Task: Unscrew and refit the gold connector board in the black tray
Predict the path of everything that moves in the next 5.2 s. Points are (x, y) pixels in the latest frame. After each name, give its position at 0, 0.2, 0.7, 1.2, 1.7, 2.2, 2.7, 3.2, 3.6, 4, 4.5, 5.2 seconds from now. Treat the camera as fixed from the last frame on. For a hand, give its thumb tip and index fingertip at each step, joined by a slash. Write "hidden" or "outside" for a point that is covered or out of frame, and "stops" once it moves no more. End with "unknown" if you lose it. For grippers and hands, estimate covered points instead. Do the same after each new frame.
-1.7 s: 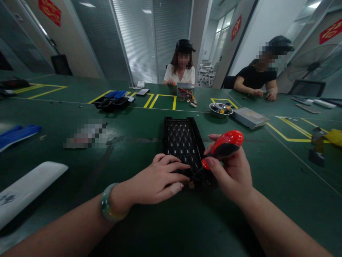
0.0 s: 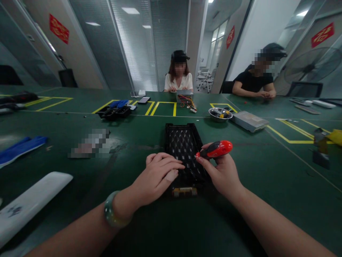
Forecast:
red and black screwdriver: (206, 152) (205, 151) (211, 149) (215, 149) (220, 149) (227, 148) (229, 149) (233, 150) (235, 150) (236, 150) (237, 161) (229, 165)
left hand: (175, 171)/(185, 170) (174, 168)/(181, 162) (177, 172)/(177, 163) (174, 167)/(176, 164) (176, 167)/(180, 159) (184, 166)/(185, 165) (200, 170)/(198, 169) (198, 177)/(197, 176) (200, 184)/(199, 183) (199, 184)/(198, 182) (197, 179)/(198, 181) (199, 188)/(199, 187)
right hand: (198, 158)/(203, 149) (198, 157)/(203, 149) (208, 147)/(213, 144) (211, 148)/(216, 145) (215, 148)/(220, 145) (225, 144)/(228, 142) (222, 147)/(228, 143) (228, 147)/(231, 144) (229, 148)/(232, 144) (231, 147)/(234, 144) (230, 158)/(233, 152) (219, 163)/(223, 160)

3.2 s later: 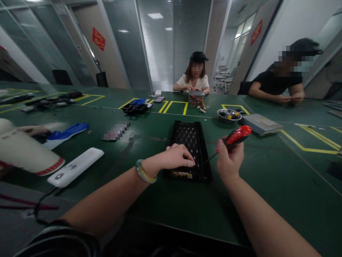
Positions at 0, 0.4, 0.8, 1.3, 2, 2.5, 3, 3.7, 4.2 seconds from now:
red and black screwdriver: (225, 144) (226, 144) (226, 144) (222, 151) (215, 153) (206, 146) stops
left hand: (194, 164)/(194, 165) (195, 171)/(195, 171) (195, 171)/(195, 170) (192, 166)/(194, 168) (193, 173)/(194, 172) (193, 173)/(193, 171) (195, 175)/(194, 172) stops
right hand: (220, 141)/(224, 140) (221, 142)/(225, 140) (222, 141)/(226, 139) (216, 148)/(221, 144) (208, 151)/(211, 149) (197, 152)/(207, 140) (207, 150)/(205, 139) (209, 149)/(207, 134) (201, 151)/(206, 135)

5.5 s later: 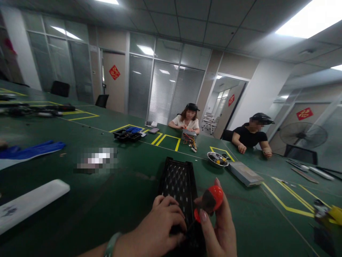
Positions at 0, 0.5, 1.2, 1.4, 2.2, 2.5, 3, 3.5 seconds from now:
red and black screwdriver: (205, 206) (204, 205) (219, 206) (217, 198) (185, 191) (183, 193) (181, 198) (181, 198)
left hand: (185, 242)/(186, 236) (185, 241)/(187, 236) (183, 239)/(187, 237) (182, 241)/(187, 235) (187, 221)/(187, 226) (185, 213)/(186, 220) (164, 176)/(167, 174) (154, 171)/(156, 169)
right hand: (204, 210)/(214, 185) (203, 209)/(221, 185) (230, 205)/(236, 188) (229, 201)/(233, 188) (197, 208)/(184, 195) (196, 209)/(180, 201) (200, 197)/(193, 187) (195, 197)/(195, 196)

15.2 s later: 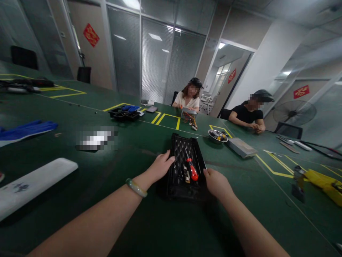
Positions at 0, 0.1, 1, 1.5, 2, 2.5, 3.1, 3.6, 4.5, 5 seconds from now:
gold connector board: (186, 174) (186, 174) (186, 174) (186, 177) (190, 176) (198, 171) (194, 177) (191, 174) (182, 195) (180, 195)
right hand: (204, 170)/(205, 177) (204, 171)/(205, 178) (199, 175)/(197, 172) (190, 184)/(187, 181) (194, 179)/(193, 174) (202, 173)/(207, 169) (199, 180)/(196, 173) (200, 176)/(199, 175) (190, 191)/(188, 191) (189, 191)/(187, 192)

